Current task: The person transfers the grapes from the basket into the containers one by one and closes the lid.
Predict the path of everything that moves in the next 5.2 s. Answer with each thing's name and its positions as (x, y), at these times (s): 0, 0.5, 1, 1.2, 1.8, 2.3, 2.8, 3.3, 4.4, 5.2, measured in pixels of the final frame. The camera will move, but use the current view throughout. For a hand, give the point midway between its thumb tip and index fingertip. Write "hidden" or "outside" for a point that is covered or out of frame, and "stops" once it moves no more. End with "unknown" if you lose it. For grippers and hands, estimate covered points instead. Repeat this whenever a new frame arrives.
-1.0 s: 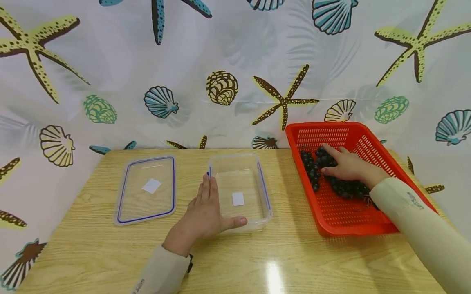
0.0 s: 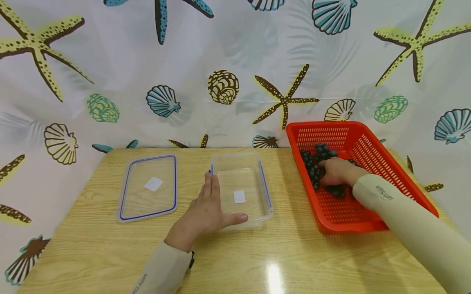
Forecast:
bunch of dark grapes: (329, 166) (332, 158) (334, 152) (338, 144) (331, 137) (317, 135) (292, 141) (262, 151) (228, 178) (224, 188)
right hand: (298, 170) (302, 164) (303, 156) (305, 150) (302, 141) (289, 140) (268, 145) (240, 155) (210, 183) (216, 178)

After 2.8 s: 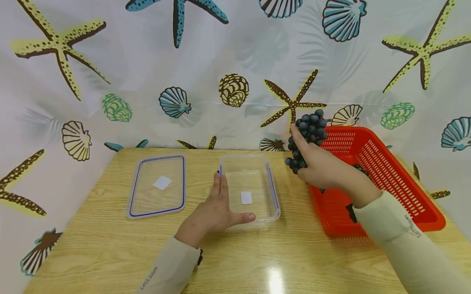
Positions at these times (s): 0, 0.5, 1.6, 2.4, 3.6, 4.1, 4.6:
bunch of dark grapes: (306, 140) (278, 149) (241, 178) (235, 188) stops
right hand: (277, 147) (249, 156) (218, 183) (223, 178) (221, 174) (226, 167) (238, 148)

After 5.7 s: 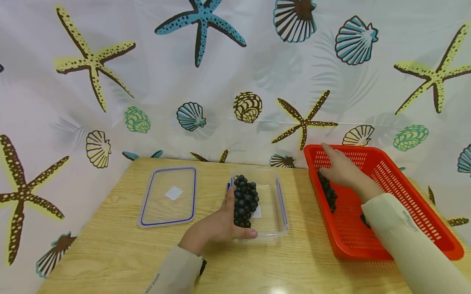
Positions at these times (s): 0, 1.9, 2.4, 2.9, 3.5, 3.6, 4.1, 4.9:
bunch of dark grapes: (328, 191) (338, 198) (333, 190) (332, 179) (340, 163) (339, 161) (323, 161) (290, 166)
right hand: (299, 154) (300, 184) (295, 183) (298, 177) (305, 160) (303, 159) (290, 154) (261, 159)

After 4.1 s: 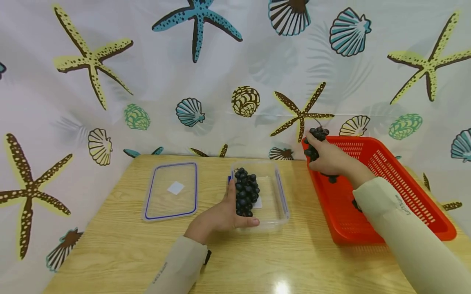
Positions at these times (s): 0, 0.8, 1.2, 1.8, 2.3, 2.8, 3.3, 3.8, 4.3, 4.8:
bunch of dark grapes: (319, 150) (288, 155) (280, 161) (272, 170) (269, 177) (263, 183) (263, 191) stops
right hand: (288, 147) (260, 152) (253, 156) (244, 166) (243, 170) (237, 173) (238, 174) (237, 176) (233, 185) (237, 180)

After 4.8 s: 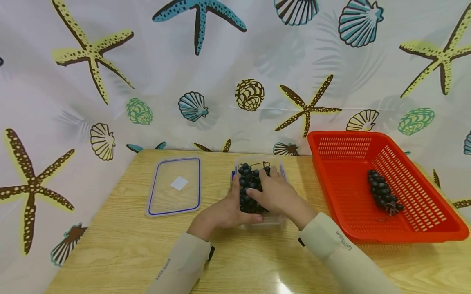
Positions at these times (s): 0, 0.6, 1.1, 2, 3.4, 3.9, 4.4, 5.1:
bunch of dark grapes: (383, 191) (383, 191) (383, 191) (383, 191) (370, 184) (369, 181) (365, 180) (359, 160)
right hand: (240, 176) (269, 157) (286, 155) (324, 156) (326, 174) (334, 186) (329, 185) (328, 168)

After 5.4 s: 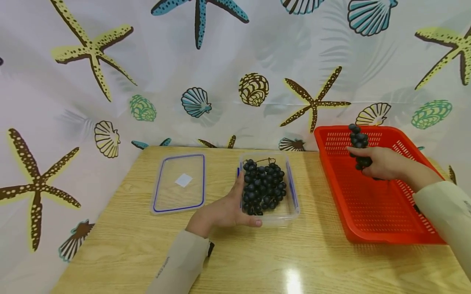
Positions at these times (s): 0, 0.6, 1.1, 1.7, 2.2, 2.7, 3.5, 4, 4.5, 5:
bunch of dark grapes: (362, 150) (339, 142) (320, 143) (291, 149) (267, 152) (271, 165) (263, 189) stops
right hand: (329, 159) (308, 154) (289, 154) (264, 162) (246, 166) (247, 174) (251, 196) (248, 208) (243, 189) (238, 198)

